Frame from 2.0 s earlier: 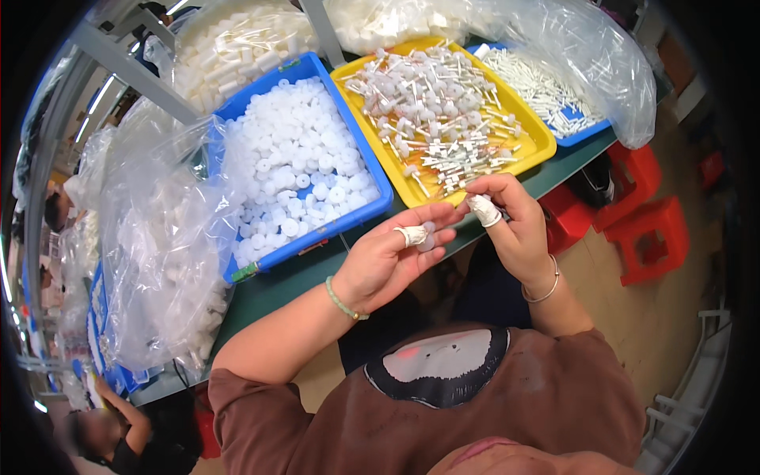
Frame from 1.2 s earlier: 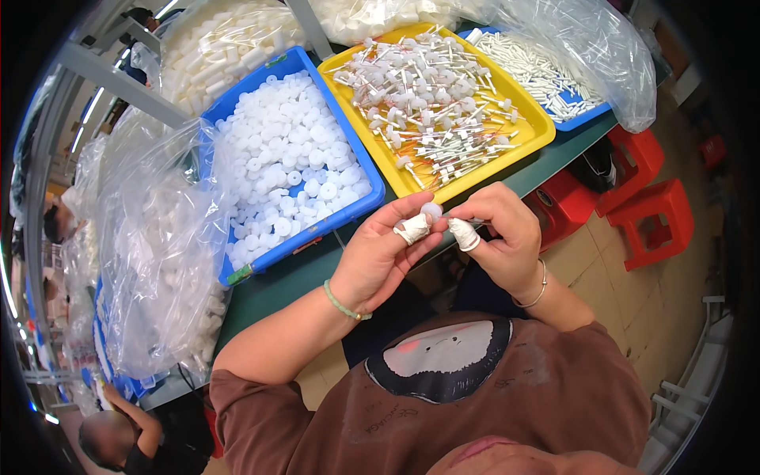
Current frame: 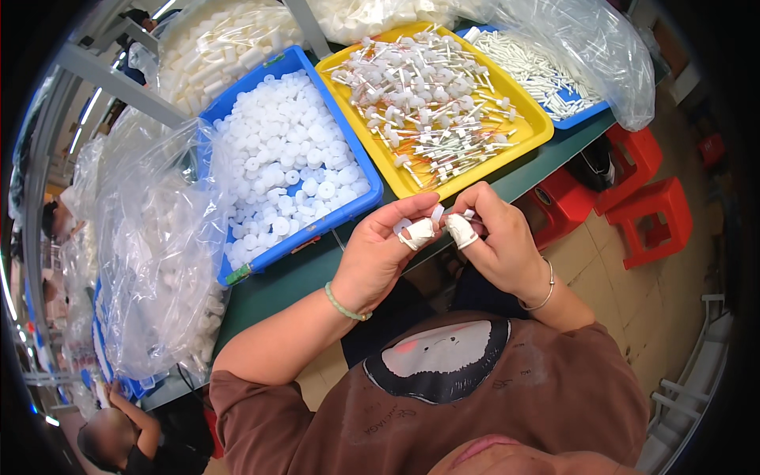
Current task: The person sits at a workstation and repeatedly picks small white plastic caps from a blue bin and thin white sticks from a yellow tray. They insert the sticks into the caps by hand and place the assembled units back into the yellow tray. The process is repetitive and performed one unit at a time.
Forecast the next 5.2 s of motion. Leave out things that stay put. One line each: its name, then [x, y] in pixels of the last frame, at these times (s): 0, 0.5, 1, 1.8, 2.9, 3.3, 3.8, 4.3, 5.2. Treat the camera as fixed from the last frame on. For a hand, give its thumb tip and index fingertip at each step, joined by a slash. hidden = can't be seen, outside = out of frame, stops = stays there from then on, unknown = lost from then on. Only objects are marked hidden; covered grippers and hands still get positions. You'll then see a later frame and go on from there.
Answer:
round translucent white cap: [437, 214] [436, 218] [429, 213] [412, 205] [416, 203] [415, 203] [420, 204] [415, 196] hidden
round translucent white cap: [401, 226] [401, 227] hidden hidden hidden hidden hidden hidden [430, 217]
thin white stick with wires: [468, 215] [450, 219] [446, 212] [440, 201] [444, 203] [442, 203] [433, 203] [427, 196] hidden
short white sleeve tube: hidden hidden hidden hidden [466, 202] [468, 203] [446, 202] [435, 196] hidden
left hand: [428, 227]/[433, 198] [429, 230]/[434, 204] [424, 224]/[431, 206] [405, 209]/[411, 195] [409, 207]/[415, 195] [407, 207]/[415, 196] [411, 209]/[419, 194] [414, 208]/[418, 180] [418, 212]/[436, 195]
right hand: [455, 231]/[461, 213] [457, 229]/[460, 219] [439, 230]/[444, 216] [540, 99]/[526, 82] [479, 211]/[469, 198] [480, 214]/[471, 200] [460, 207]/[454, 183] [452, 193]/[447, 179] [443, 148]/[436, 137]

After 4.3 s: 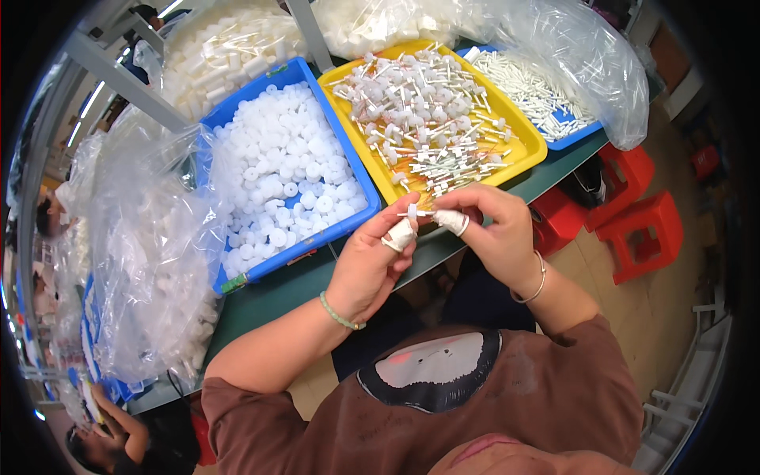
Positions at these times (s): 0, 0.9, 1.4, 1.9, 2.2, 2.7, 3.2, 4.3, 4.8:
round translucent white cap: hidden [426, 234] [423, 223] [423, 216] [422, 219] [420, 218] [420, 221] stops
left hand: [411, 225]/[415, 197] [415, 229]/[432, 213] [406, 225]/[424, 200] [407, 222]/[421, 196] [407, 226]/[420, 201] [403, 219]/[420, 197] [409, 226]/[419, 202] [412, 234]/[419, 206] [414, 233]/[424, 208]
right hand: [449, 212]/[445, 198] [441, 166]/[434, 155] [436, 171]/[427, 161] [447, 156]/[436, 140] [455, 231]/[446, 213] [455, 232]/[445, 214] [464, 233]/[453, 211] [457, 231]/[456, 212] [444, 234]/[442, 212]

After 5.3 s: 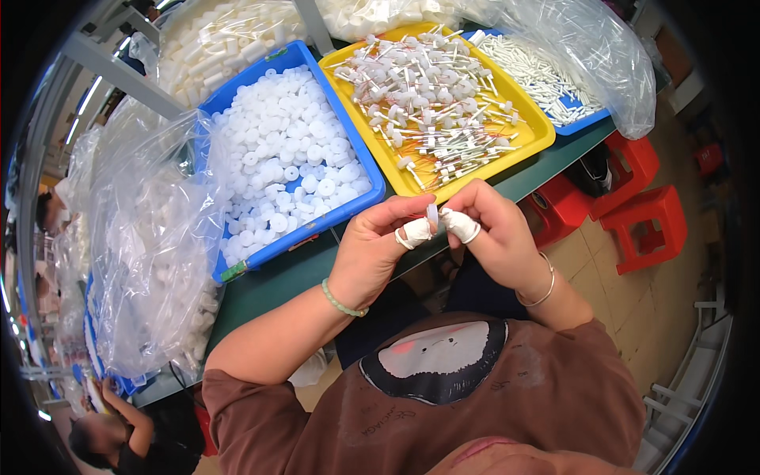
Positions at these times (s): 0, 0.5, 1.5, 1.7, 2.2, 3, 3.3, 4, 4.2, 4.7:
round translucent white cap: [432, 216] [427, 220] [397, 220] [412, 213] [417, 207] [416, 209] [430, 213] [422, 204] stops
thin white stick with wires: [442, 213] [439, 217] [413, 248] [447, 229] [447, 209] [446, 208] [445, 212] stops
short white sleeve tube: hidden hidden hidden [565, 97] [473, 205] [477, 209] [459, 213] [445, 209] [447, 210] [449, 214]
left hand: [425, 227]/[431, 200] [421, 216]/[429, 210] [369, 205]/[402, 215] [389, 209]/[408, 205] [404, 205]/[417, 195] [408, 210]/[417, 197] [421, 216]/[432, 200] [413, 211]/[422, 185] [416, 210]/[426, 188] unknown
right hand: [449, 221]/[449, 214] [448, 228]/[447, 215] [549, 105]/[547, 101] [560, 94]/[557, 84] [482, 213]/[484, 201] [487, 217]/[486, 205] [474, 214]/[478, 203] [462, 220]/[463, 206] [459, 220]/[463, 204] [459, 224]/[465, 211]

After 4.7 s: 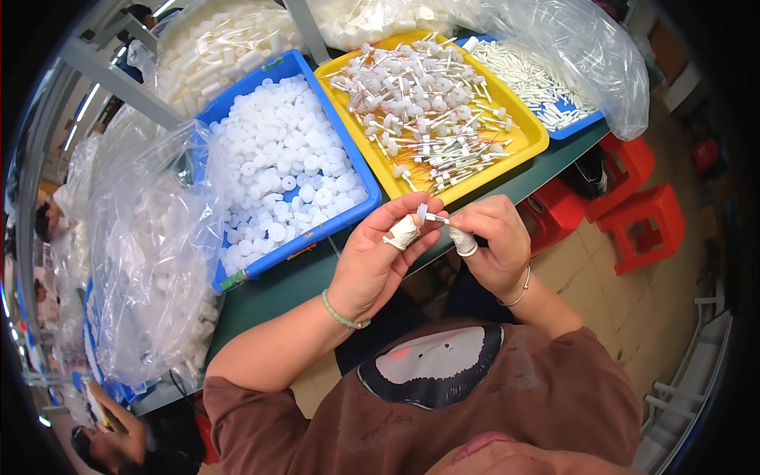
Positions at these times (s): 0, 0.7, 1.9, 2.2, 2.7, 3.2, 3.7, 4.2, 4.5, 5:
right hand: [454, 230]/[459, 218] [449, 216]/[442, 205] [456, 156]/[446, 151] [466, 139]/[455, 127] [441, 152]/[434, 142] [455, 161]/[452, 146] stops

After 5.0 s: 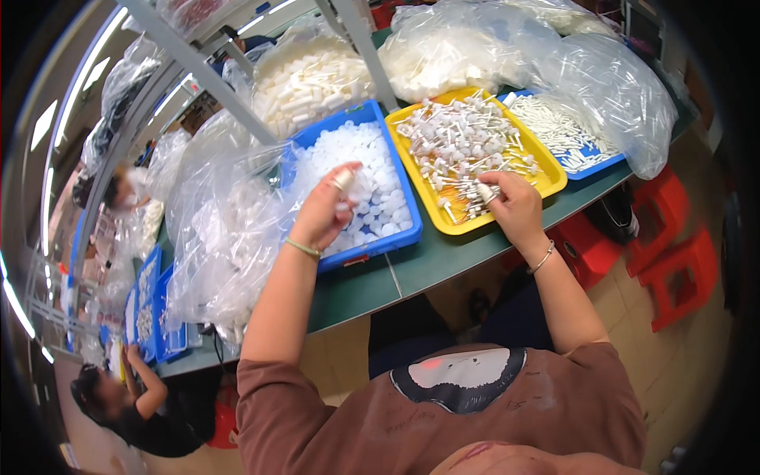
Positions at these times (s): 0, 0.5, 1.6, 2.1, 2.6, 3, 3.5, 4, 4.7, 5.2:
handful of translucent white caps: [348, 196] [330, 192] [452, 267] [460, 267] [465, 257] [459, 250] [439, 267] [432, 269] [432, 256] [430, 264]
round translucent white cap: hidden hidden hidden hidden hidden hidden [457, 237] [452, 242] [440, 232] [451, 235]
thin white stick with wires: hidden hidden hidden hidden hidden hidden hidden [490, 267] [482, 260] [476, 254]
left hand: [348, 180]/[358, 167] [315, 172]/[324, 164] [461, 235]/[476, 226] [471, 242]/[477, 241] [471, 237]/[481, 229] [464, 222]/[474, 215] [441, 235]/[461, 226] [439, 238]/[454, 232] [421, 225]/[444, 227] [433, 233]/[455, 223]
right hand: [490, 195]/[485, 181] [491, 193]/[481, 183] [501, 245]/[498, 234] [495, 244]/[492, 230] [508, 222]/[500, 212] [507, 225]/[500, 219] [489, 262]/[490, 253] [470, 270]/[473, 259] [451, 263]/[459, 253] [453, 258]/[461, 245]

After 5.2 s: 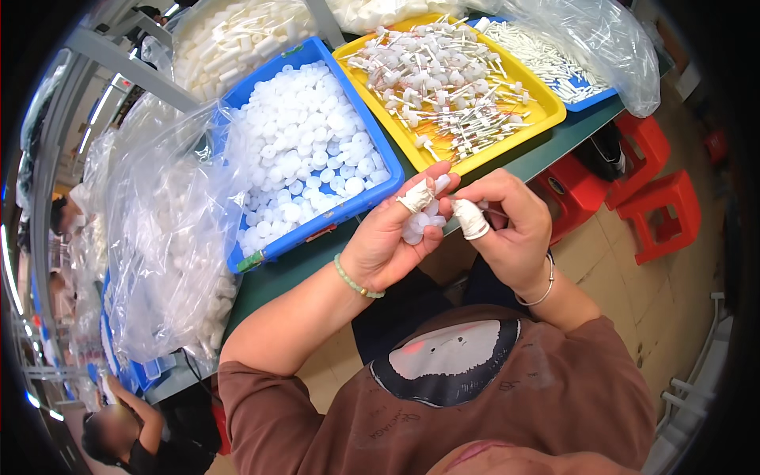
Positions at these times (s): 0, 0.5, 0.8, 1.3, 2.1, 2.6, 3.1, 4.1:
handful of translucent white caps: [419, 223] [419, 225] [420, 224] [422, 228] [420, 207] [413, 208] [425, 234] [417, 233]
round translucent white cap: [442, 183] [444, 183] [442, 180] [442, 182] [459, 184] [453, 188] [442, 192] [434, 188]
thin white stick with wires: [484, 207] [484, 207] [491, 199] [475, 194] hidden hidden [470, 201] [462, 187]
left hand: [419, 182]/[443, 166] [426, 180]/[445, 169] [427, 178]/[442, 164] [434, 195]/[442, 168] [453, 195]/[462, 176] [446, 195]/[455, 186] [437, 189]/[449, 182] [425, 194]/[431, 173]
right hand: [453, 214]/[463, 197] [462, 210]/[471, 200] [465, 201]/[475, 192] [454, 195]/[461, 182] [475, 198]/[476, 193] [461, 200]/[464, 191] [564, 86]/[561, 72] [502, 196]/[491, 179]

